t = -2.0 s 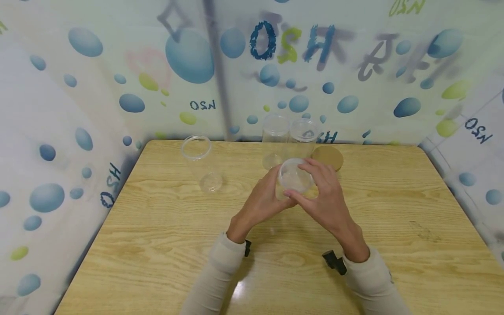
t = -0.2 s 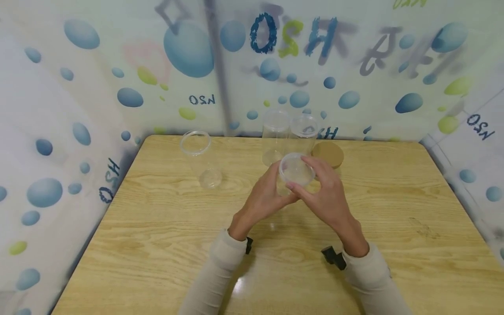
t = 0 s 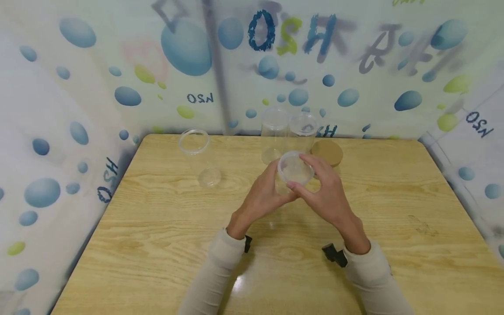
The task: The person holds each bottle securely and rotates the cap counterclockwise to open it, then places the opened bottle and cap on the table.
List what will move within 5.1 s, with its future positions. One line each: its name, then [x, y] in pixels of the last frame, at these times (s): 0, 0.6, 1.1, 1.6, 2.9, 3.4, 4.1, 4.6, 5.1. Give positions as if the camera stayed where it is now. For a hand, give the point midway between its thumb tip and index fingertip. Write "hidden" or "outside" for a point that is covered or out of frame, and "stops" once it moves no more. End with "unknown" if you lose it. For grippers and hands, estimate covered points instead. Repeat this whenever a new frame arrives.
clear plastic jar: [284, 194] [284, 194] [288, 197] [286, 197] [286, 197] [282, 197] [260, 169] [242, 154] [234, 148]
clear round plastic lid: [295, 169] [296, 169] [302, 173] [299, 173] [303, 174] [306, 174] [322, 170] [343, 181] [358, 194]
left hand: [290, 176] [291, 177] [296, 177] [293, 177] [295, 179] [288, 176] [259, 154] [236, 140] [229, 137]
right hand: [290, 170] [294, 170] [293, 169] [290, 174] [292, 174] [295, 172] [314, 168] [337, 179] [353, 191]

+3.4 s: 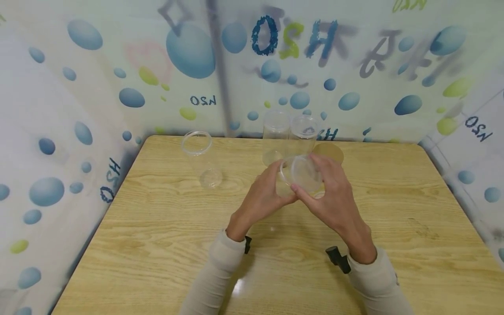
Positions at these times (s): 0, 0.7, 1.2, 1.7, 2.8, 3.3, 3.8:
clear plastic jar: [283, 198] [262, 170] [244, 155] [237, 150] [233, 148] stops
clear round plastic lid: [308, 175] [323, 172] [344, 183] [358, 196] [361, 205] stops
left hand: [290, 178] [261, 155] [239, 141] [231, 139] [259, 140] [269, 136] [272, 135]
right hand: [297, 173] [315, 170] [338, 181] [354, 193] [358, 205] [355, 210] [356, 209]

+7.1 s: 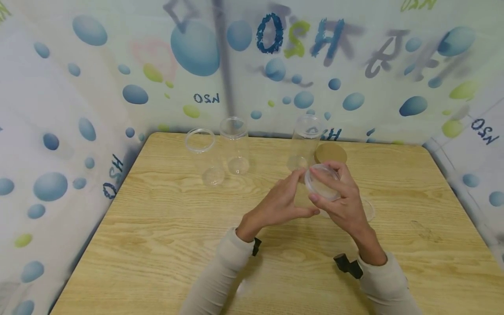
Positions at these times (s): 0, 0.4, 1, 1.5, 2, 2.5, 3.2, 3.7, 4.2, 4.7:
clear plastic jar: [306, 202] [304, 206] [304, 214] [304, 219] [302, 195] [306, 199] [304, 204] [303, 207] [302, 196] [305, 197]
clear round plastic lid: [323, 183] [323, 188] [323, 196] [324, 203] [318, 176] [324, 179] [322, 186] [321, 191] [320, 176] [322, 177]
left hand: [312, 191] [313, 196] [314, 203] [315, 207] [308, 183] [313, 188] [314, 195] [311, 198] [306, 182] [313, 185]
right hand: [305, 182] [304, 188] [307, 203] [311, 212] [312, 173] [311, 175] [308, 183] [305, 190] [308, 175] [311, 176]

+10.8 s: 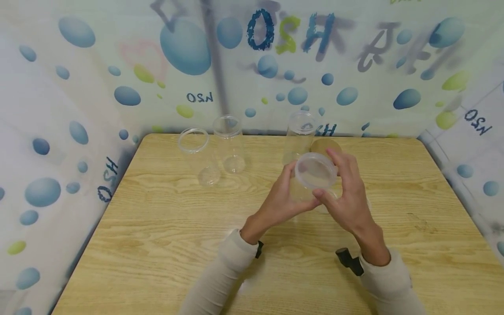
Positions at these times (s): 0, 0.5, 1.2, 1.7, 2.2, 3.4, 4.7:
clear plastic jar: [299, 194] [301, 195] [300, 195] [300, 195] [299, 195] [243, 176] [225, 176]
clear round plastic lid: [316, 171] [319, 173] [319, 174] [318, 175] [318, 173] [347, 167] [348, 180]
left hand: [309, 181] [309, 181] [310, 182] [308, 183] [307, 183] [241, 165] [225, 159]
right hand: [315, 169] [307, 175] [308, 176] [308, 176] [310, 176] [345, 164] [348, 175]

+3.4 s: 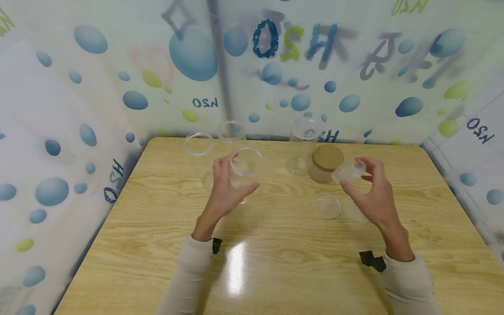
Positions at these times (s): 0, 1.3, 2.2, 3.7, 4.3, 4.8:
clear plastic jar: [246, 179] [228, 179] stops
clear round plastic lid: [349, 171] [350, 185] stops
clear plastic jar with clear lid: [302, 146] [302, 146] [302, 146] [290, 158] [286, 175] [287, 178]
left hand: [245, 168] [229, 162] [290, 145] [287, 152] [286, 168] [288, 172]
right hand: [347, 169] [351, 180] [348, 188] [349, 185] [352, 186] unknown

